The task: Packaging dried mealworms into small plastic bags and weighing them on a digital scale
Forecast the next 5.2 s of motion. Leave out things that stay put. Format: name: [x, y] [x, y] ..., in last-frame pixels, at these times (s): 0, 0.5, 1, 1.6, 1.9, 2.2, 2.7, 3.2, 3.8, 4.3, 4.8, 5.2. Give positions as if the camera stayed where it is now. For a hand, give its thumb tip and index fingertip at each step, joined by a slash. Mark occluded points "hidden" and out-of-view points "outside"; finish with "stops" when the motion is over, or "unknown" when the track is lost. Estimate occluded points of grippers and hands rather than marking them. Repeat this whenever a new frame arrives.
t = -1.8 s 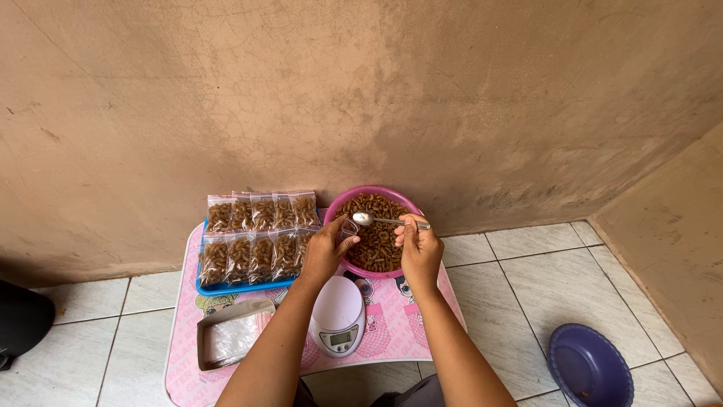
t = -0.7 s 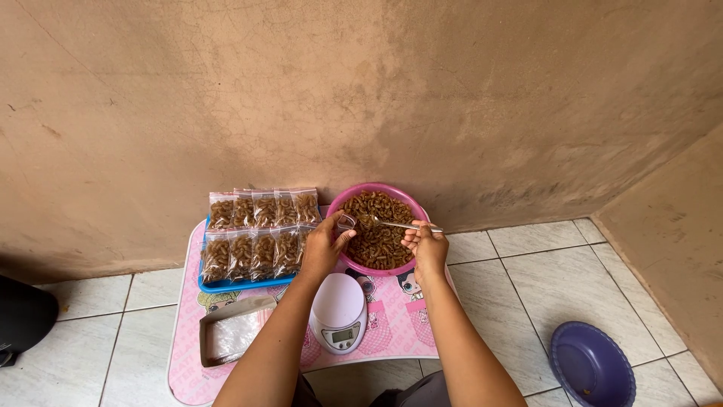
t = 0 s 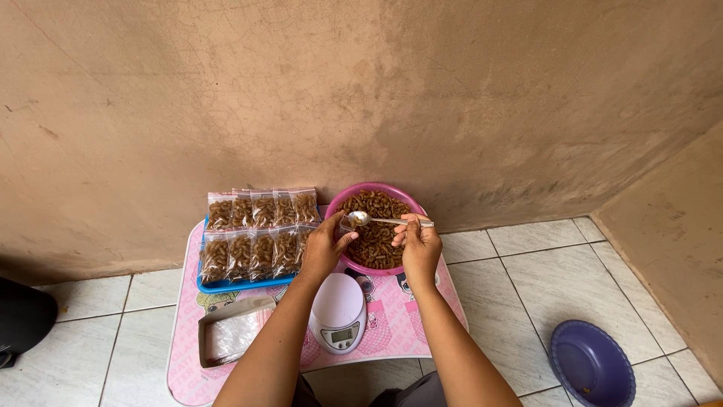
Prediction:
metal spoon: [387, 220] [386, 219] [391, 225] [392, 233] [391, 233] [397, 222] [389, 218] [386, 217] [392, 224] [387, 265] [373, 299] [378, 297]
small clear zip bag of mealworms: [347, 228] [345, 228] [343, 226] [342, 226] [341, 226] [344, 226] [346, 226] [346, 226] [342, 231] [333, 278] [341, 299] [352, 300]
left hand: [357, 233]/[343, 214] [356, 232]/[343, 213] [354, 230]/[341, 211] [352, 229]/[339, 211] [352, 229]/[339, 211] [354, 230]/[341, 211] [356, 231]/[343, 212] [356, 230]/[343, 211] [345, 225]/[339, 210] [344, 271]/[340, 250] [345, 304]/[341, 280] [357, 308]/[354, 283]
right hand: [415, 217]/[404, 218] [410, 216]/[399, 217] [420, 222]/[407, 221] [409, 227]/[400, 226] [417, 229]/[407, 226] [425, 220]/[415, 218] [416, 217]/[405, 215] [414, 217]/[401, 216] [416, 224]/[406, 223] [412, 255]/[401, 259] [386, 287]/[380, 291] [383, 288]/[379, 294]

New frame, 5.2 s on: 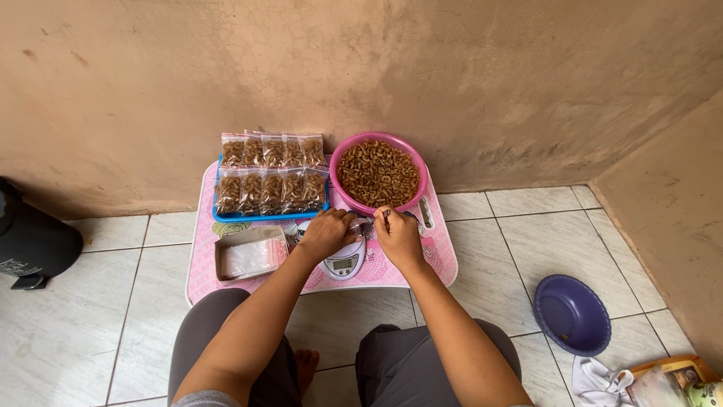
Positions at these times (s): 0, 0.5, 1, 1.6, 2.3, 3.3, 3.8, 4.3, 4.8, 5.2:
metal spoon: [375, 222] [375, 219] [377, 219] [376, 217] [380, 206] [372, 186] [386, 180] [398, 173] [387, 200] [377, 209]
small clear zip bag of mealworms: [351, 230] [346, 228] [337, 231] [337, 231] [347, 226] [332, 194] [331, 196] [337, 210] [347, 227] [344, 228]
left hand: [356, 239]/[354, 218] [354, 234]/[349, 209] [294, 183]/[285, 168] [295, 185]/[288, 172] [353, 232]/[342, 219] [348, 202]/[334, 196] [348, 202]/[333, 196] [349, 221]/[336, 208] [355, 240]/[344, 220] [354, 241]/[346, 209]
right hand: [380, 214]/[376, 219] [381, 210]/[378, 216] [386, 211]/[383, 215] [387, 209]/[383, 214] [399, 198]/[390, 200] [396, 175]/[385, 177] [415, 175]/[405, 175] [412, 171]/[405, 169] [402, 189]/[393, 194] [390, 196]/[384, 201]

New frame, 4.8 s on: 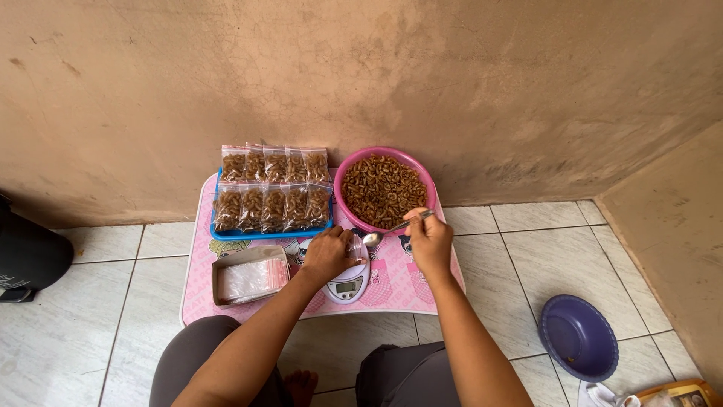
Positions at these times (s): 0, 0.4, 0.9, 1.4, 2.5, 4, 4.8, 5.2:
metal spoon: [398, 226] [387, 234] [409, 231] [400, 237] [382, 227] [419, 205] [426, 212] [423, 215]
small clear zip bag of mealworms: [354, 250] [351, 252] [339, 255] [339, 255] [349, 238] [350, 242] [337, 253] [337, 253]
left hand: [361, 262]/[350, 241] [361, 265]/[353, 230] [308, 215]/[292, 197] [324, 225]/[309, 207] [357, 245]/[349, 230] [355, 251]/[348, 235] [316, 212]/[311, 194] [291, 203]/[284, 187]
right hand: [414, 215]/[404, 220] [401, 221]/[394, 226] [426, 220]/[417, 226] [419, 223]/[411, 230] [399, 217]/[389, 220] [437, 206]/[429, 204] [451, 209]/[440, 209] [446, 210]/[436, 212]

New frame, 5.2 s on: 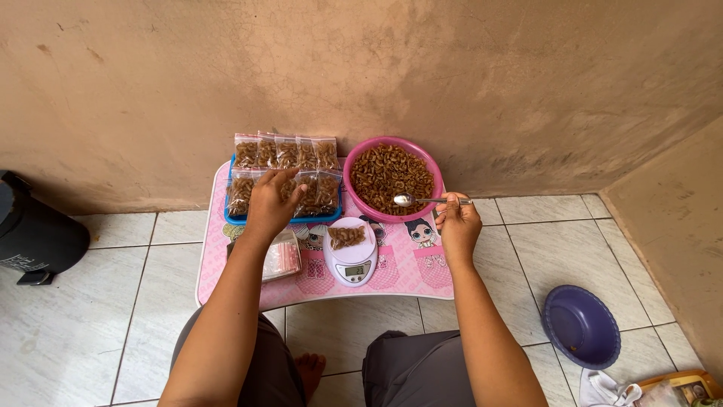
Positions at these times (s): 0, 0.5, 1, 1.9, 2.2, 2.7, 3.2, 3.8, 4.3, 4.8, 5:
metal spoon: [430, 200] [407, 215] [396, 219] [386, 214] [392, 216] [394, 216] [419, 198] [434, 193] [444, 196] [431, 205] [413, 221]
small clear zip bag of mealworms: [348, 236] [348, 236] [351, 235] [357, 227] [357, 226] [357, 225] [355, 226] [358, 238] [349, 239] stops
left hand: [304, 188]/[298, 172] [315, 193]/[309, 177] [358, 252]/[348, 219] [363, 240]/[356, 224] [365, 239]/[357, 221] [364, 237]/[357, 218] [362, 239]/[354, 221] [366, 249]/[361, 223] [316, 189]/[299, 171] [308, 187]/[290, 169] [325, 199]/[308, 182]
right hand: [453, 195]/[443, 197] [428, 203]/[418, 207] [418, 207]/[407, 210] [403, 205]/[394, 207] [415, 205]/[403, 207] [418, 205]/[407, 208] [443, 197]/[433, 195] [454, 194]/[445, 191] [470, 195]/[460, 193] [457, 198]/[446, 200] [435, 209]/[425, 213]

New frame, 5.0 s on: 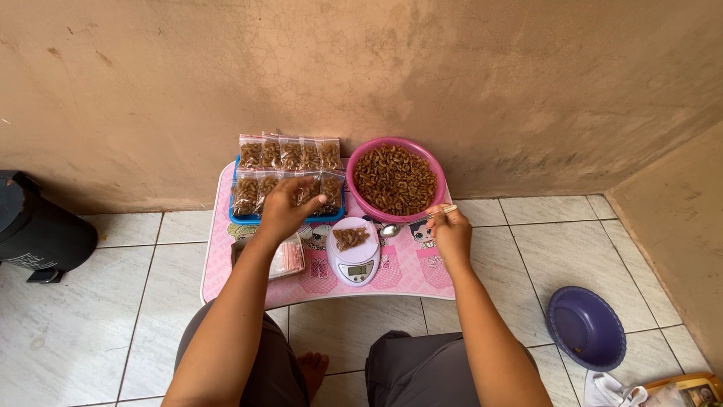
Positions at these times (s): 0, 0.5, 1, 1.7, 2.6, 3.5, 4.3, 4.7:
metal spoon: [416, 220] [403, 226] [399, 234] [424, 230] [432, 212] [431, 223] [420, 223] [439, 218]
left hand: [328, 198]/[312, 182] [352, 250]/[348, 225] [349, 251]/[350, 230] [344, 228]/[342, 212] [342, 226]/[338, 211] [375, 249]/[364, 219] [377, 252]/[367, 225] [339, 199]/[328, 187]
right hand: [437, 209]/[427, 213] [424, 218]/[415, 221] [424, 226]/[412, 228] [453, 222]/[440, 224] [457, 208]/[448, 208] [463, 215]/[449, 217] [446, 215]/[435, 217] [470, 209]/[457, 212]

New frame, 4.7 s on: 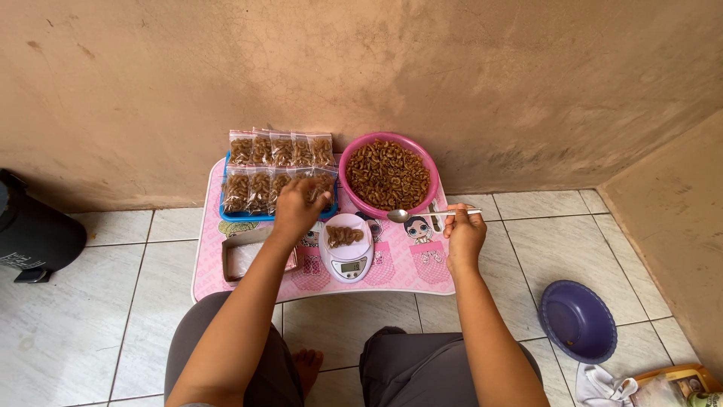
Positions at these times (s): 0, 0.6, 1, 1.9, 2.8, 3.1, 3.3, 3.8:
metal spoon: [432, 214] [436, 211] [425, 203] [429, 209] [401, 226] [415, 223] [428, 216] [438, 208]
left hand: [331, 196]/[320, 184] [319, 192]/[311, 181] [320, 193]/[312, 182] [325, 199]/[319, 187] [369, 246]/[360, 226] [369, 251]/[359, 222] [359, 224]/[349, 205] [332, 204]/[322, 185]
right hand: [462, 205]/[449, 207] [467, 205]/[454, 206] [445, 202]/[438, 201] [457, 208]/[446, 207] [424, 221]/[414, 221] [440, 216]/[429, 216] [454, 210]/[443, 210] [463, 207]/[454, 206]

